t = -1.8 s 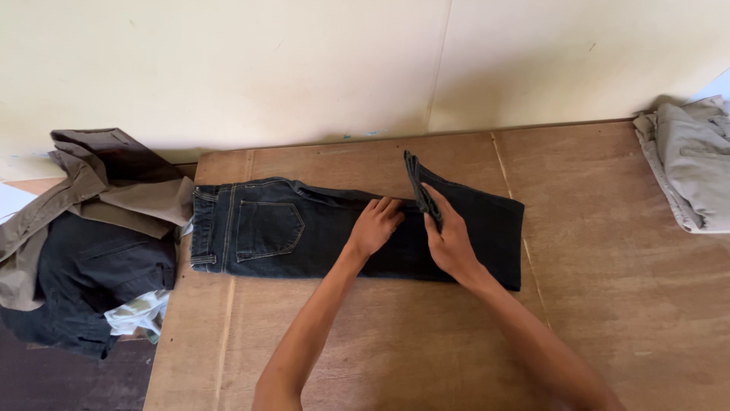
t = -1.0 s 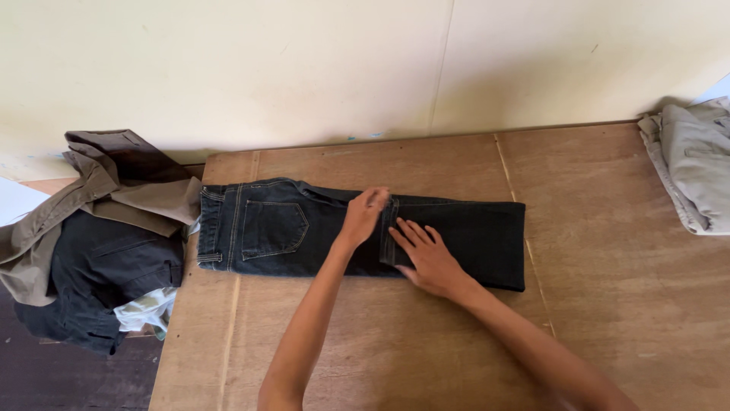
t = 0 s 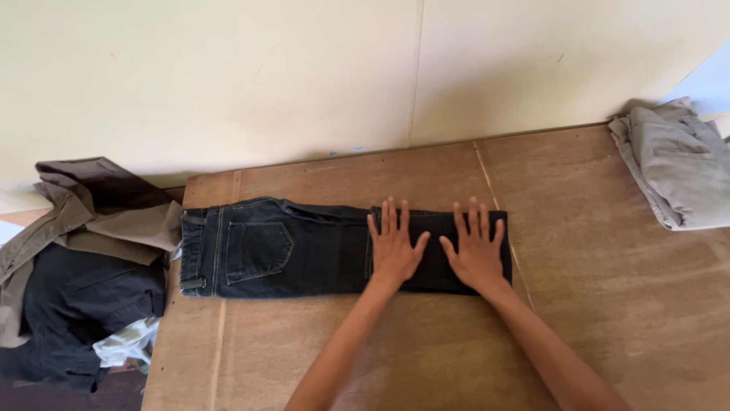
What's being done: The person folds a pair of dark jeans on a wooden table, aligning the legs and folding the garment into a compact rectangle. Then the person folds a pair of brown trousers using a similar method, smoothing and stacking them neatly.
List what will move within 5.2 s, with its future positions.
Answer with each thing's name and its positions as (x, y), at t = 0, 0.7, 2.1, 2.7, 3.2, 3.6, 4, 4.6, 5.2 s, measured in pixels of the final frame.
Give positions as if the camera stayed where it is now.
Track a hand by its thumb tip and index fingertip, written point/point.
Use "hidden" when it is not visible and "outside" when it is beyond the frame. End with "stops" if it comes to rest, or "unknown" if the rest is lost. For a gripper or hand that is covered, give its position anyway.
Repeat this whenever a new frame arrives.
dark jeans: (346, 250) (347, 250) (370, 256) (369, 256) (369, 259) (373, 257) (374, 256) (379, 252) (448, 241)
left hand: (427, 233)/(402, 201) (399, 229)/(369, 199) (405, 232)/(379, 204) (344, 243)/(340, 229) (342, 246)/(336, 232) (342, 245)/(336, 232) (343, 246)/(336, 232) (353, 241)/(345, 228) (420, 238)/(398, 214)
right hand: (443, 239)/(459, 204) (453, 232)/(486, 198) (475, 218)/(498, 181) (476, 218)/(501, 182) (508, 219)/(532, 201) (524, 231)/(528, 239) (534, 243)/(521, 236) (479, 245)/(479, 230) (549, 244)/(554, 230)

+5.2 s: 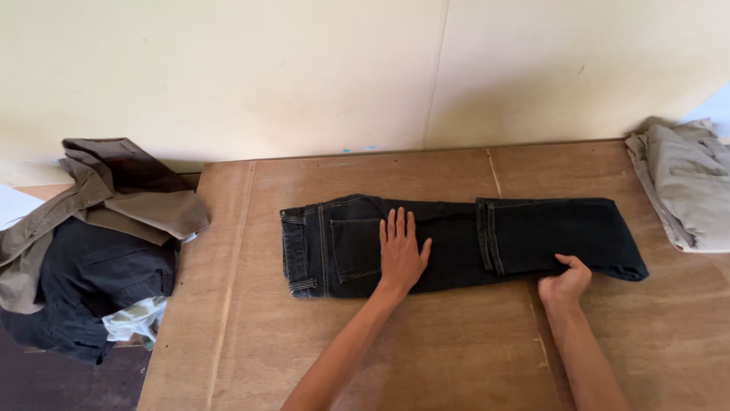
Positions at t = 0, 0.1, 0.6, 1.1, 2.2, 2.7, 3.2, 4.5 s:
dark jeans: (456, 245) (460, 246) (412, 236) (376, 245) (371, 248) (374, 250) (375, 246) (403, 258)
left hand: (429, 240)/(408, 214) (428, 248)/(402, 217) (407, 241)/(388, 218) (354, 241)/(350, 224) (346, 232)/(314, 204) (367, 236)/(330, 207) (365, 247)/(322, 219) (397, 218)/(388, 184)
right hand: (560, 256)/(566, 242) (560, 255)/(565, 241) (462, 225)/(475, 195) (398, 279)/(375, 232) (392, 242)/(405, 204) (408, 230)/(430, 192) (421, 197)/(434, 181) (460, 269)/(468, 284)

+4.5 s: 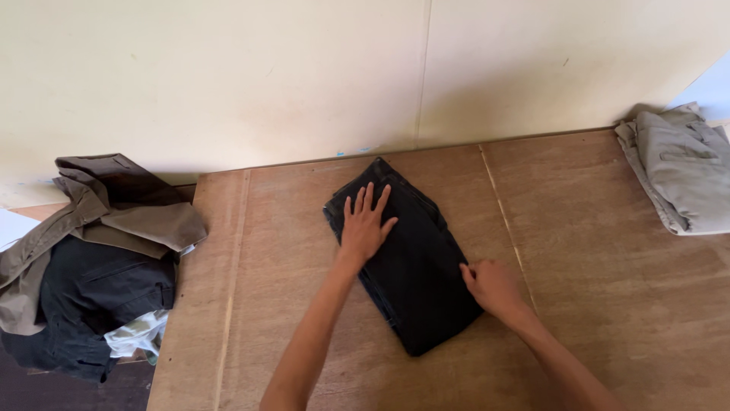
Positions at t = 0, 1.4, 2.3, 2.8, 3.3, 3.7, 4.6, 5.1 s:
dark jeans: (404, 258) (401, 258) (396, 246) stops
left hand: (396, 218)/(385, 186) (379, 214)/(354, 195) (402, 276)/(377, 245) (397, 271)/(368, 244) (370, 200)/(343, 184) (371, 200)/(344, 184) (396, 248)/(370, 221) (405, 260)/(375, 234)
right hand: (461, 265)/(470, 280) (394, 223)/(391, 193) (395, 212)/(395, 184) (393, 214)/(394, 185) (398, 251)/(405, 214) (411, 301)/(420, 256) (385, 200)/(396, 168) (396, 237)/(407, 202)

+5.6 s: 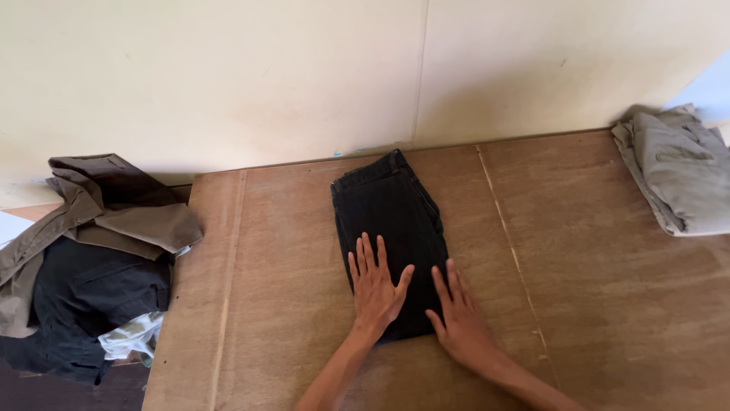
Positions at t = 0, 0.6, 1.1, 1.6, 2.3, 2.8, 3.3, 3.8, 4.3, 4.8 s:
dark jeans: (395, 247) (398, 250) (399, 251) (388, 256) (399, 241) (437, 251) (431, 255) stops
left hand: (412, 267)/(377, 236) (415, 268)/(379, 239) (413, 264)/(380, 239) (430, 228)/(390, 214) (403, 227)/(396, 214) (402, 232)/(405, 223) (386, 219)/(378, 213) (398, 213)/(372, 188) (420, 235)/(394, 206) (425, 248)/(408, 222)
right hand: (427, 311)/(436, 265) (438, 254)/(455, 228) (437, 253)/(441, 233) (430, 267)/(420, 243) (446, 235)/(446, 216) (459, 215)/(468, 197) (449, 215)/(459, 187) (432, 220)/(439, 185) (421, 209)/(428, 178) (431, 233)/(438, 200)

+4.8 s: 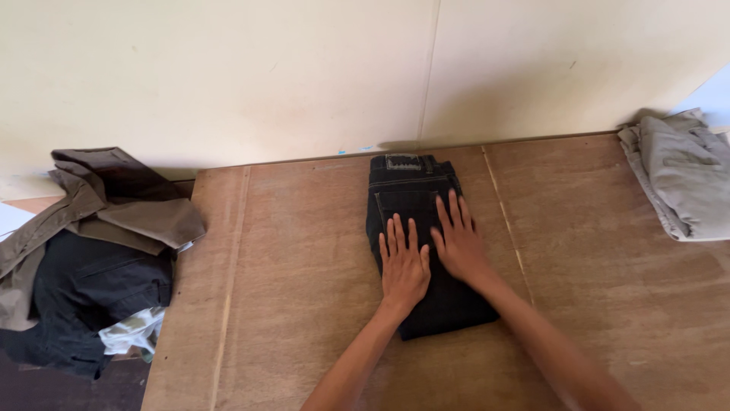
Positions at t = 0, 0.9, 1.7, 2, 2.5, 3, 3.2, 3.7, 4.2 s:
dark jeans: (431, 248) (428, 247) (429, 251) (428, 251) (431, 251) (431, 247) (432, 246) (431, 242) (460, 247)
left hand: (426, 246)/(410, 220) (439, 306)/(422, 269) (421, 214)/(383, 186) (422, 214)/(384, 186) (419, 214)/(384, 186) (417, 213)/(385, 187) (416, 211)/(384, 186) (398, 201)/(361, 187) (415, 187)/(422, 192)
right hand: (433, 231)/(441, 199) (446, 290)/(454, 254) (445, 293)/(454, 256) (447, 275)/(478, 239) (452, 203)/(464, 194) (441, 200)/(447, 207) (439, 202)/(442, 200) (443, 202)/(433, 189) (489, 212)/(473, 196)

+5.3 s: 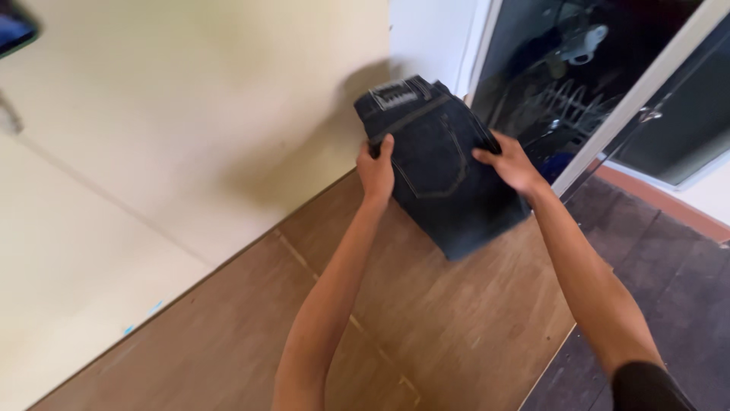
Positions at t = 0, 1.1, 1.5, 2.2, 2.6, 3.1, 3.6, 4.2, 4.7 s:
dark jeans: (443, 169) (421, 168) (421, 168) (421, 168) hidden hidden hidden hidden hidden
left hand: (389, 137)/(383, 140) (348, 193)/(342, 185) (183, 345)/(192, 324) outside outside outside outside outside outside
right hand: (474, 153)/(473, 139) (419, 165)/(407, 162) (283, 274)/(262, 275) (134, 406)/outside outside outside outside outside (181, 393)/(175, 399)

